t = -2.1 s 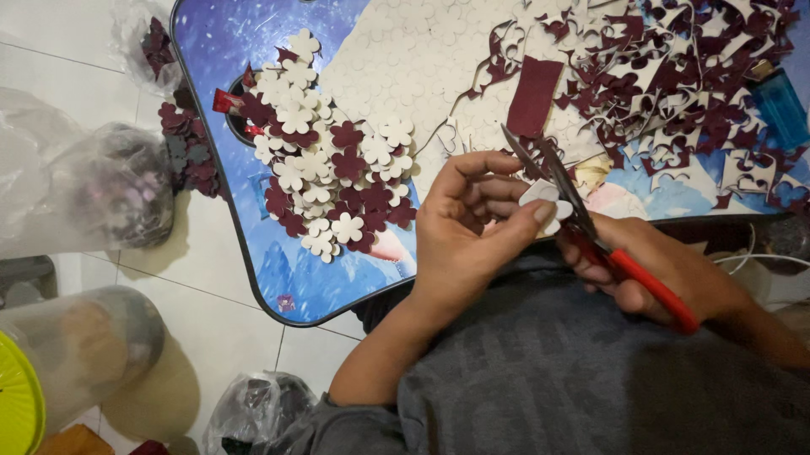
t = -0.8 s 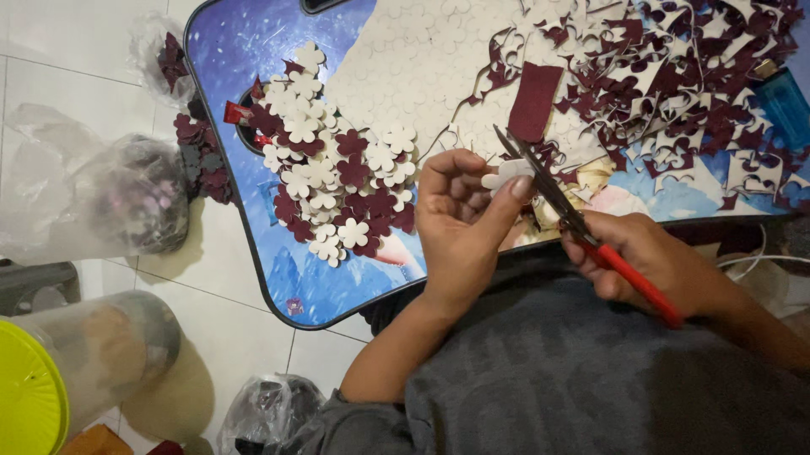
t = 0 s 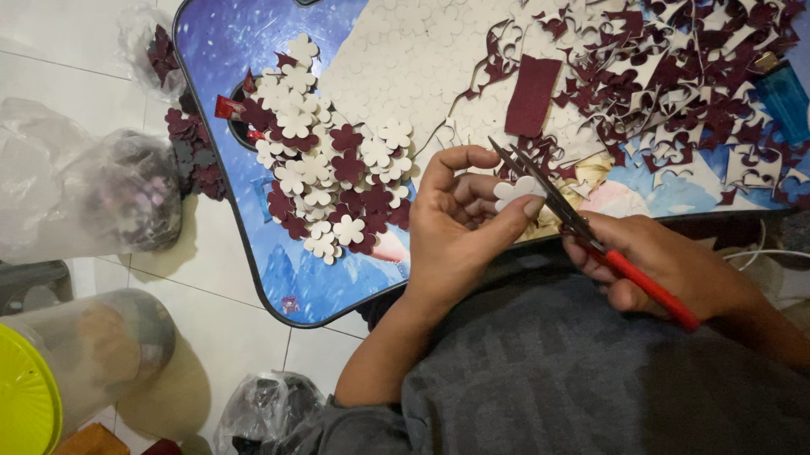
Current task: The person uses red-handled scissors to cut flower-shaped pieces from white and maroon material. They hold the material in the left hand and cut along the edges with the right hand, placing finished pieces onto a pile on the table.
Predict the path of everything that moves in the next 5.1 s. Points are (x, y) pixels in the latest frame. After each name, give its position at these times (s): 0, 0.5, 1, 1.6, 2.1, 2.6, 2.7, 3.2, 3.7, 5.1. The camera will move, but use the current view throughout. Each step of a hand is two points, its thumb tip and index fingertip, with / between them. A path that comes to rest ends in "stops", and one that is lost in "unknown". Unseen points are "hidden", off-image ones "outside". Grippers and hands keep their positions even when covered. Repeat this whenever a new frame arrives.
white flower-shaped cutout: (519, 195) (514, 182) (531, 193) (521, 195) (533, 194) (548, 188) (548, 187) (549, 183) (555, 194) (515, 190)
left hand: (527, 208)/(494, 160) (507, 194)/(468, 147) (528, 208)/(491, 152) (516, 204)/(473, 143) (528, 204)/(497, 154) (552, 206)/(529, 172) (549, 210)/(527, 177) (552, 201)/(530, 178) (553, 205)/(541, 185) (514, 194)/(497, 162)
right hand: (615, 292)/(565, 260) (613, 292)/(590, 272) (616, 298)/(566, 250) (624, 299)/(597, 271) (614, 293)/(565, 254) (620, 288)/(537, 217) (625, 286)/(535, 212) (609, 281)/(527, 198) (626, 291)/(542, 222) (595, 287)/(585, 264)

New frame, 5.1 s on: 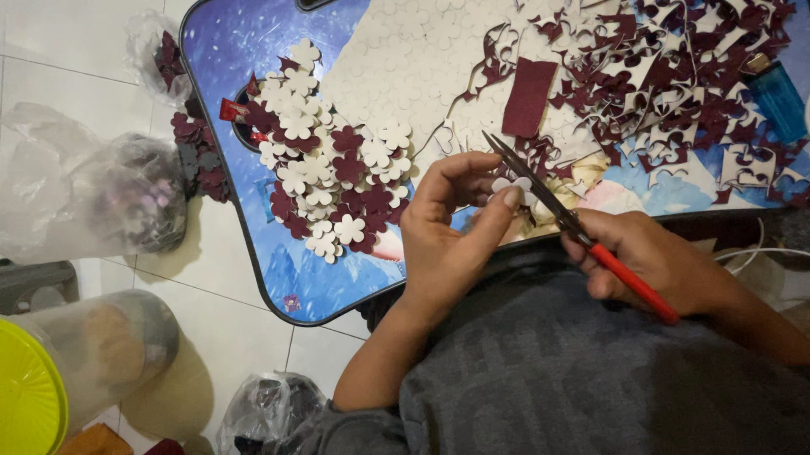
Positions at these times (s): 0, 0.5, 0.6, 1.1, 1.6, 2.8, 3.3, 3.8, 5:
red-handled scissors: (573, 227) (620, 164) (628, 149) (630, 133) (623, 134) (581, 239) (581, 241) (592, 221) (580, 224)
white flower-shaped cutout: (513, 190) (496, 158) (495, 152) (492, 153) (503, 167) (532, 234) (532, 235) (522, 231) (495, 223)
left hand: (512, 194)/(494, 163) (429, 158)/(458, 130) (417, 158)/(454, 124) (414, 160)/(454, 125) (492, 178)/(459, 126) (523, 231)/(484, 151) (522, 232)/(485, 150) (515, 227)/(477, 145) (488, 223)/(446, 145)
right hand: (593, 286)/(584, 264) (678, 197)/(611, 225) (693, 167)/(609, 215) (712, 134)/(638, 211) (700, 138)/(633, 216) (607, 308)/(584, 263) (601, 311)/(585, 263) (604, 283)/(602, 247) (568, 300)/(606, 221)

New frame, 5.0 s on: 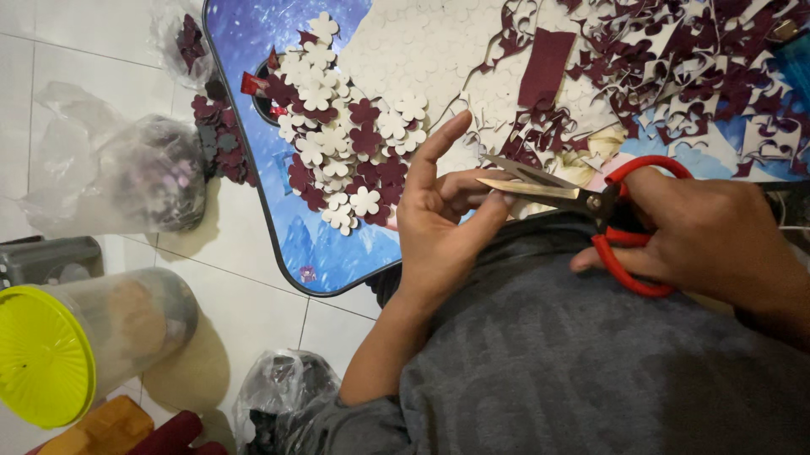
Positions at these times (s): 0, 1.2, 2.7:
red-handled scissors: (595, 203) (597, 205) (624, 172)
white flower-shaped cutout: (509, 198) (512, 198) (505, 178)
left hand: (502, 198)/(462, 120) (501, 193)/(469, 125) (496, 182)/(448, 115)
right hand: (581, 280)/(622, 200) (585, 279)/(640, 216) (602, 243)/(659, 198)

